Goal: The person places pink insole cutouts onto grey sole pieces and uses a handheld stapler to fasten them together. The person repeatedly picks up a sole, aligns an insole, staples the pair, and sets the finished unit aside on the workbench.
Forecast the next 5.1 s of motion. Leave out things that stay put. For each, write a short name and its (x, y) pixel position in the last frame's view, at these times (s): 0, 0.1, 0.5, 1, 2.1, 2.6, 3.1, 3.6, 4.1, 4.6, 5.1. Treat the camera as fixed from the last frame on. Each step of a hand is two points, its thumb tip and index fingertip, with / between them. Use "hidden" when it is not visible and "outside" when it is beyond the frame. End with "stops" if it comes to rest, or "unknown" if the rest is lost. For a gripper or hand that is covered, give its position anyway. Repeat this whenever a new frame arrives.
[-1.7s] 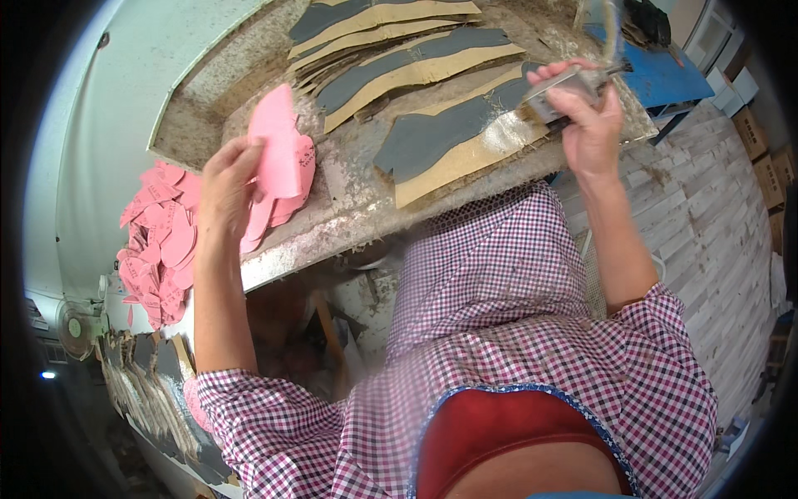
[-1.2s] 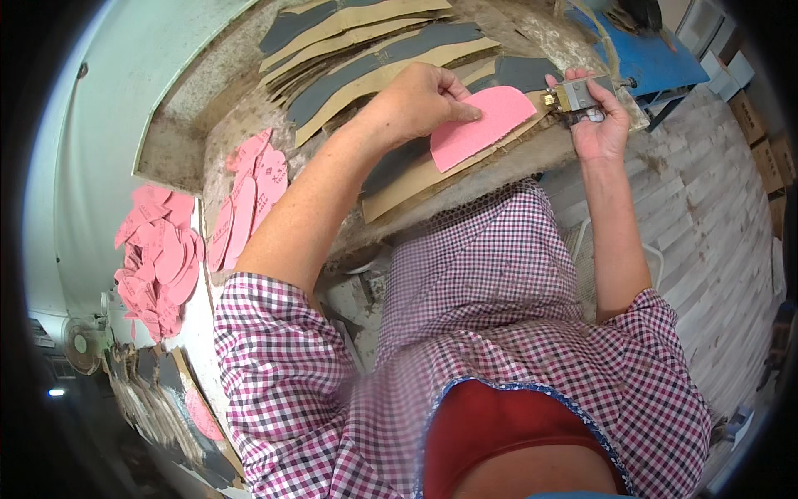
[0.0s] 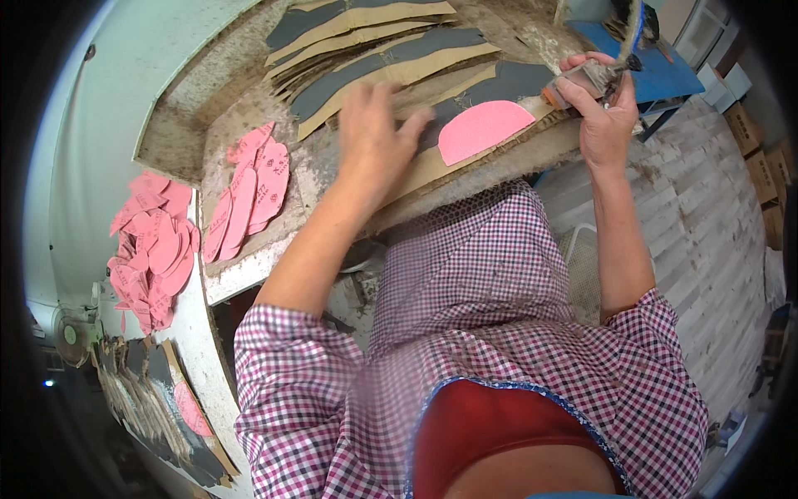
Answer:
metal glue spray gun: (581, 84) (571, 94) (503, 108) (567, 64) (540, 44) (492, 90) (624, 82) (532, 133) (612, 95) (527, 50) (601, 78)
grey and tan shoe piece: (451, 110) (447, 115) (434, 126) (446, 116) (429, 125) (429, 129) (441, 62) (449, 142) (460, 138) (452, 141) (459, 120)
pink half-round cutout: (484, 130) (484, 130) (458, 142) (487, 133) (487, 131) (468, 146) (487, 74) hidden hidden hidden hidden
left hand: (426, 119)/(393, 89) (397, 141)/(364, 120) (384, 141)/(364, 131) (389, 162)/(376, 137) (392, 159)/(378, 146) (387, 159)/(373, 149) (374, 99)/(362, 81) (395, 200)/(404, 190) (388, 200)/(400, 190) (389, 205)/(400, 196) (378, 179)/(395, 149)
right hand: (566, 81)/(587, 61) (551, 91)/(572, 68) (484, 118)/(506, 77) (553, 57)/(573, 35) (515, 45)/(543, 20) (471, 96)/(501, 56) (625, 70)/(646, 45) (523, 136)/(544, 84) (587, 86)/(611, 68) (510, 51)/(532, 24) (612, 68)/(608, 50)

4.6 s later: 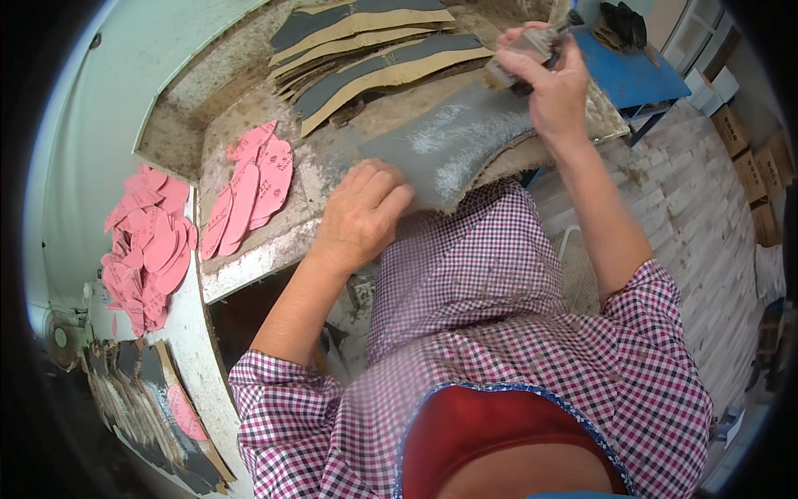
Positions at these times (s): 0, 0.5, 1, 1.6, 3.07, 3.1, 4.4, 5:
metal glue spray gun: (525, 55) (592, 82) (582, 97) (584, 86) (583, 113) (583, 113) (580, 111) (611, 125)
grey and tan shoe piece: (455, 137) (464, 119) (223, 171) (167, 407) stops
pink half-round cutout: hidden hidden (251, 178) (181, 402) (186, 414) stops
stack of grey and tan shoe pieces: (359, 36) (359, 36) (359, 36) (359, 36) (369, 39) (371, 40) (404, 29) (461, 140)
grey and tan shoe piece: (354, 14) (354, 14) (354, 14) (354, 14) (370, 21) (372, 21) (388, 6) (456, 100)
left hand: (392, 201)/(404, 191) (381, 176)/(399, 147) (181, 263)/(162, 244) (170, 403)/(150, 405) (368, 28)/(347, 8) (369, 30)/(345, 10) (394, 68)/(377, 42) (437, 95)/(408, 65)
right hand: (509, 55)/(530, 30) (603, 72)/(599, 56) (593, 81)/(581, 74) (592, 77)/(581, 66) (590, 107)/(588, 85) (590, 107)/(589, 85) (586, 102)/(587, 84) (624, 123)/(619, 98)

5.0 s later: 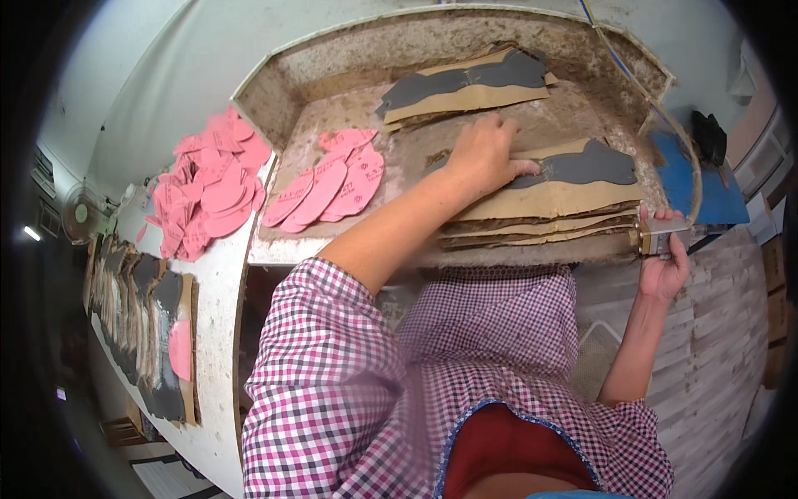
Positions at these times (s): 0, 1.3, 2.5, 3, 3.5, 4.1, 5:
metal glue spray gun: (662, 236) (582, 175) (641, 223) (639, 222) (650, 183) (611, 181) (603, 132)
stack of grey and tan shoe pieces: (536, 212) (530, 232) stops
grey and tan shoe piece: (542, 175) (526, 166) (526, 166) (526, 166) (526, 166) (513, 172) (526, 171)
pink half-round cutout: hidden (373, 138) (554, 202) (570, 197) (552, 194) (546, 194) (556, 199)
pink half-round cutout: hidden (372, 133) (550, 198) (566, 193) (484, 125) (431, 187) (449, 212)
left hand: (529, 165)/(513, 129) (352, 147)/(351, 142) (543, 189)/(534, 181) (545, 201)/(539, 189) (466, 109)/(474, 115) (459, 164)/(445, 158) (477, 181)/(469, 161)
right hand: (673, 238)/(676, 213) (568, 176)/(595, 146) (653, 215)/(653, 203) (649, 215)/(651, 203) (637, 179)/(662, 162) (598, 180)/(623, 155) (584, 126)/(608, 109)

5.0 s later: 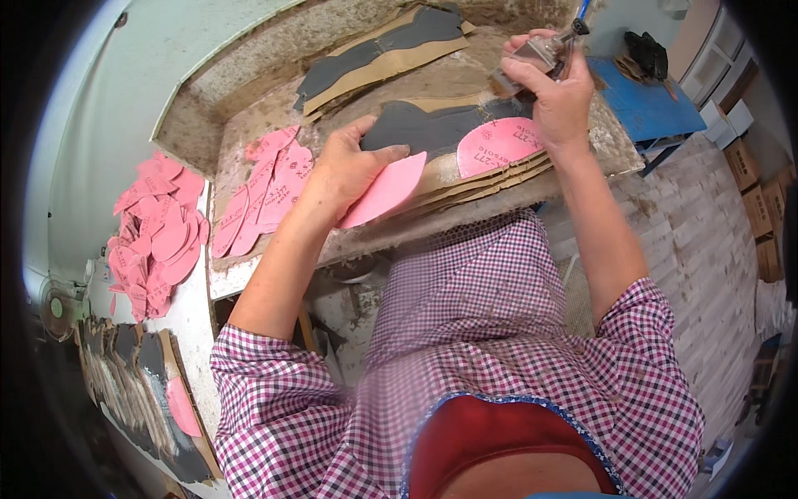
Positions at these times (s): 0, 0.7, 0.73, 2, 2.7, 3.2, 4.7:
metal glue spray gun: (532, 62) (581, 75) (582, 77) (565, 140) (577, 99) (576, 65) (551, 127)
grey and tan shoe piece: (459, 125) (463, 127) (463, 127) (469, 140) (473, 136) (477, 134) (168, 397)
pink half-round cutout: (499, 145) (501, 148) (501, 148) hidden hidden hidden (182, 393)
pink half-round cutout: (387, 190) (394, 208) (393, 208) (398, 236) (397, 242) (404, 246) (203, 430)
left hand: (407, 149)/(394, 131) (403, 160)/(395, 130) (404, 161)/(396, 130) (389, 191)/(417, 174) (397, 201)/(411, 185) (397, 204)/(420, 181) (167, 427)/(149, 431)
right hand: (510, 60)/(533, 37) (561, 69)/(588, 49) (566, 72)/(592, 52) (561, 141)/(585, 96) (560, 96)/(587, 74) (560, 61)/(585, 43) (560, 113)/(551, 94)

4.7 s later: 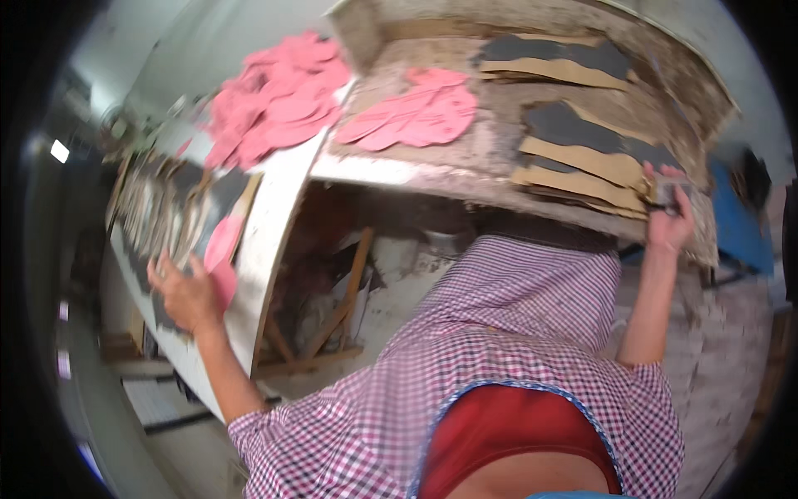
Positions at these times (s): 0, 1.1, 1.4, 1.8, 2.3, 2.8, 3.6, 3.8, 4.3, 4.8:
metal glue spray gun: (663, 195) (665, 157) (689, 174) (687, 215) (682, 215) (697, 206) (667, 167) (698, 191) (739, 223) (683, 176)
pink half-round cutout: (223, 284) (442, 289) (454, 242) (628, 150) (616, 172) (615, 171) (613, 165) (620, 170) (637, 195) (613, 215)
grey and tan shoe piece: (592, 140) (592, 140) (592, 140) (592, 140) (592, 140) (592, 140) (624, 143) (631, 145) (665, 171) (620, 179)
left hand: (188, 264)/(165, 258) (441, 284)/(438, 290) (448, 249)/(448, 241) (625, 146)/(618, 136) (617, 167)/(608, 151) (609, 163)/(594, 105) (563, 106)/(550, 102) (565, 117)/(556, 106) (573, 127)/(573, 113) (547, 174)/(544, 157)
right hand: (674, 188)/(675, 170) (654, 149)/(677, 135) (690, 164)/(704, 155) (696, 208)/(696, 198) (694, 212)/(695, 203) (704, 201)/(715, 191) (655, 160)/(676, 150) (691, 180)/(710, 175) (743, 218)/(760, 207) (671, 168)/(693, 158)

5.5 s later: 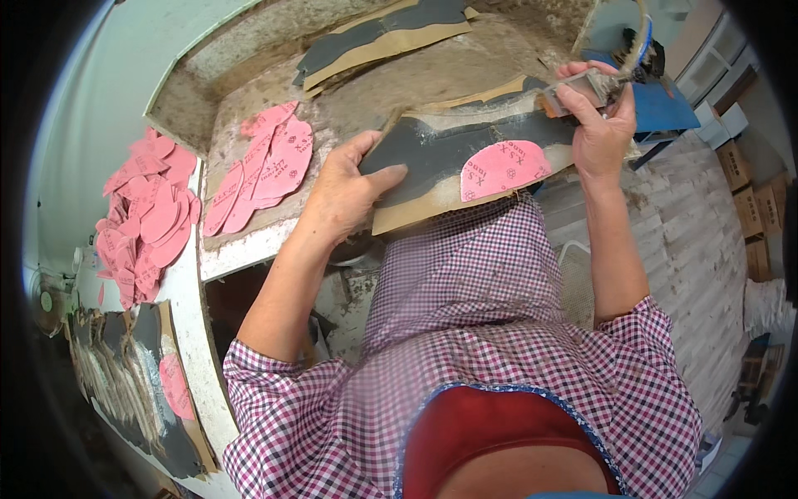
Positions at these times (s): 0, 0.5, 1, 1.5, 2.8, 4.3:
metal glue spray gun: (581, 91) (525, 111) (625, 119) (614, 134) (598, 73) (575, 106)
pink half-round cutout: (504, 170) (486, 173) (510, 152) hidden hidden (128, 413)
grey and tan shoe piece: (468, 147) (467, 151) (511, 130) (529, 135) (514, 135) (112, 410)
left hand: (406, 172)/(405, 151) (401, 171)/(401, 147) (405, 129)/(407, 101) (405, 171)/(442, 155) (413, 192)/(435, 178) (104, 349)/(91, 345)
right hand: (564, 87)/(589, 65) (503, 115)/(530, 78) (631, 113)/(650, 87) (613, 135)/(636, 95) (583, 67)/(607, 53) (591, 100)/(580, 82)

